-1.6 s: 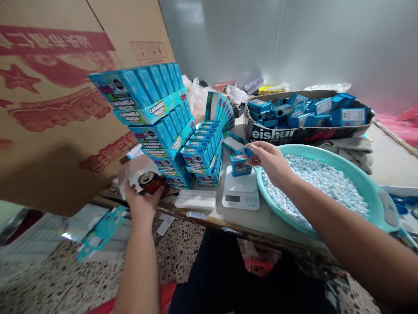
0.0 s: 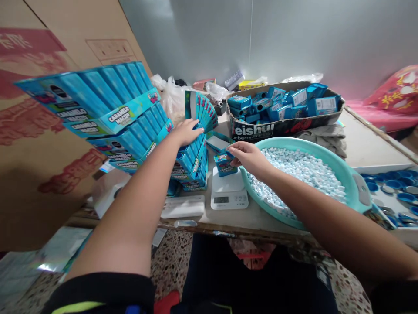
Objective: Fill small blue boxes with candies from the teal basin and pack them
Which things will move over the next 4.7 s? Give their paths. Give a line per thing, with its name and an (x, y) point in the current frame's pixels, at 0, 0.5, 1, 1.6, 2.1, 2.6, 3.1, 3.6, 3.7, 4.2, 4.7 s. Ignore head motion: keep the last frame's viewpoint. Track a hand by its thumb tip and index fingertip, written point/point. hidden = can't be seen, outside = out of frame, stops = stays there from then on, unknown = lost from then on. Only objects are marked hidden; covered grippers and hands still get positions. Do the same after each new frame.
empty teal display tray: (219, 143) (219, 143) (219, 143) (228, 149) (220, 135) (209, 116) (182, 138) (179, 134) stops
left hand: (203, 129)/(198, 120) (202, 130)/(198, 120) (203, 129)/(198, 120) (235, 143)/(230, 141) unknown
right hand: (228, 149)/(227, 152) (226, 153)/(227, 154) (228, 151)/(226, 153) (248, 128)/(246, 129) (244, 129)/(242, 130) (244, 138)/(243, 138) (236, 151)/(233, 147) (234, 148)/(230, 142) (235, 147)/(231, 142) (236, 148)/(229, 144) (238, 149)/(229, 147)

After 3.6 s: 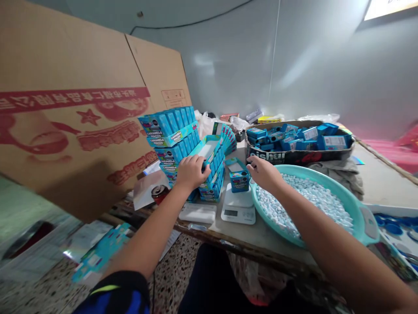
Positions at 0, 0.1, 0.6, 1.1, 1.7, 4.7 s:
left hand: (207, 165)/(205, 162) (206, 166)/(204, 165) (206, 165)/(204, 165) (210, 162)/(203, 167) (209, 160)/(202, 163) (249, 175)/(236, 161)

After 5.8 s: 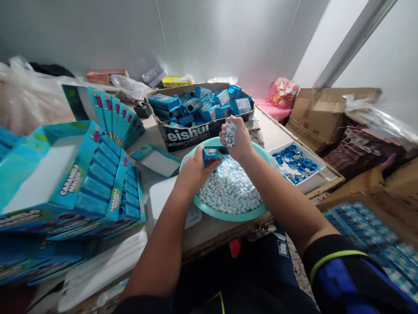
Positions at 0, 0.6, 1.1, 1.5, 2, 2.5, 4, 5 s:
small blue candy box: (214, 156) (215, 157) (213, 157) (213, 157) (214, 157) (214, 157) (162, 183) (170, 191)
left hand: (220, 162)/(209, 154) (221, 163)/(209, 153) (220, 162)/(208, 153) (220, 162)/(208, 154) (219, 162)/(208, 155) (219, 161)/(207, 153) (165, 181)/(152, 173) (151, 173)/(146, 174)
right hand: (231, 109)/(228, 123) (230, 113)/(228, 126) (230, 111)/(228, 128) (225, 110)/(224, 128) (226, 108)/(225, 129) (225, 111)/(226, 132) (209, 175)/(211, 168) (217, 175)/(215, 172)

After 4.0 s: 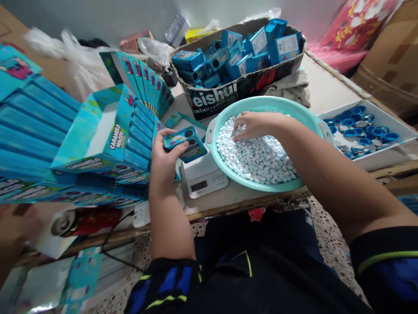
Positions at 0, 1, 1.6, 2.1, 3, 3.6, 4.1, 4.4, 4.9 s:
small blue candy box: (186, 145) (194, 153) (194, 153) (194, 153) (194, 153) (194, 151) (209, 130) (205, 128) (199, 133)
left hand: (189, 143)/(176, 135) (174, 134)/(171, 136) (180, 135)/(176, 135) (181, 136)/(177, 135) (181, 136)/(178, 136) (203, 156)/(191, 134) (202, 134)/(212, 119) (199, 134)/(207, 118) (197, 138)/(201, 120)
right hand: (233, 140)/(236, 133) (241, 140)/(240, 138) (238, 135)/(235, 134) (235, 131)/(232, 129) (233, 126)/(232, 128) (235, 124)/(237, 127) (238, 125)/(234, 129) (241, 129)/(234, 129) (240, 132)/(234, 131)

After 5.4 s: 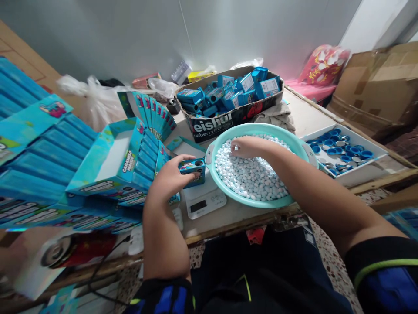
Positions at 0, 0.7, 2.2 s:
left hand: (200, 174)/(196, 160) (195, 156)/(193, 154) (183, 149)/(184, 154)

